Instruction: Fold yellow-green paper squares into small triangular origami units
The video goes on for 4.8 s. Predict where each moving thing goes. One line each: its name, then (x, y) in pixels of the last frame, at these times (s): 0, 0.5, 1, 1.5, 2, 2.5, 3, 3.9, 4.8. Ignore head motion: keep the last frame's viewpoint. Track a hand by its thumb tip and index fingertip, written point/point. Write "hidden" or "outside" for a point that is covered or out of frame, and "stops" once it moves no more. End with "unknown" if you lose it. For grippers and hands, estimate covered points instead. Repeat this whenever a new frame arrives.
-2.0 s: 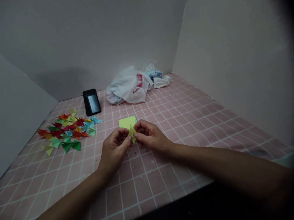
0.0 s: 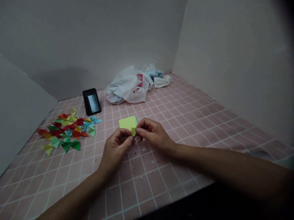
folded yellow-green paper: (133, 131) (134, 131) (132, 133) (131, 134) (132, 133) (135, 138) (136, 137) (136, 138) (133, 132)
right hand: (134, 131)/(138, 132) (135, 129)/(139, 131) (133, 132)/(135, 136) (134, 132)/(135, 137) (132, 134)/(132, 133) (134, 133)/(137, 136) stops

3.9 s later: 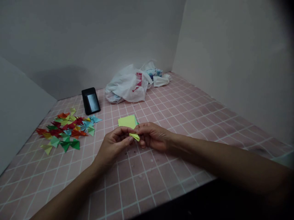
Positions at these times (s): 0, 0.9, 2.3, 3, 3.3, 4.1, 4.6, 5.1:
folded yellow-green paper: (135, 136) (132, 131) (137, 139) (138, 144) (137, 141) (131, 130) (130, 133) (129, 133)
left hand: (134, 138)/(134, 132) (132, 134)/(130, 135) (138, 138)/(136, 142) (138, 142)/(137, 145) (137, 139)/(132, 147) (130, 133)/(128, 142) (133, 135)/(127, 139) (127, 127)/(129, 138)
right hand: (132, 133)/(135, 135) (133, 133)/(135, 133) (133, 131)/(140, 138) (128, 136)/(141, 141) (130, 132)/(140, 140) (131, 136)/(138, 144) (129, 139)/(134, 145) (130, 136)/(135, 141)

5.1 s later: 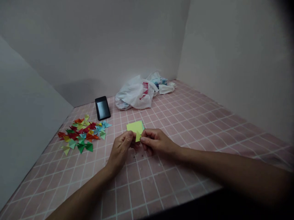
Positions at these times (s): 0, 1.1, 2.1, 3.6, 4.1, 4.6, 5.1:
left hand: (136, 132)/(138, 142) (139, 137)/(139, 143) (138, 137)/(133, 135) (138, 137)/(135, 134) (140, 138)/(138, 137) (139, 138)/(138, 138) (140, 139)/(136, 135)
right hand: (139, 140)/(143, 145) (141, 136)/(143, 142) (140, 133)/(142, 139) (142, 137)/(144, 136) (141, 135)/(144, 134) (141, 139)/(143, 141) (141, 140)/(143, 139)

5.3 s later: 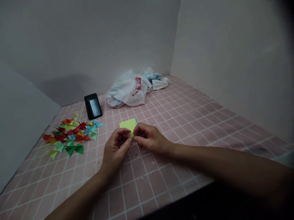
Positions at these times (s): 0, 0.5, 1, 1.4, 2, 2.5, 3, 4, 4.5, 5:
folded yellow-green paper: (132, 134) (132, 136) (132, 136) (133, 141) (134, 142) (133, 142) (133, 142) (132, 138) stops
left hand: (132, 138)/(130, 133) (133, 138)/(131, 135) (132, 137)/(131, 137) (132, 139)/(131, 138) (132, 139)/(132, 138) (131, 139)/(132, 138) (130, 140)/(132, 139) (133, 140)/(131, 142) (132, 137)/(131, 139) (130, 135)/(131, 139)

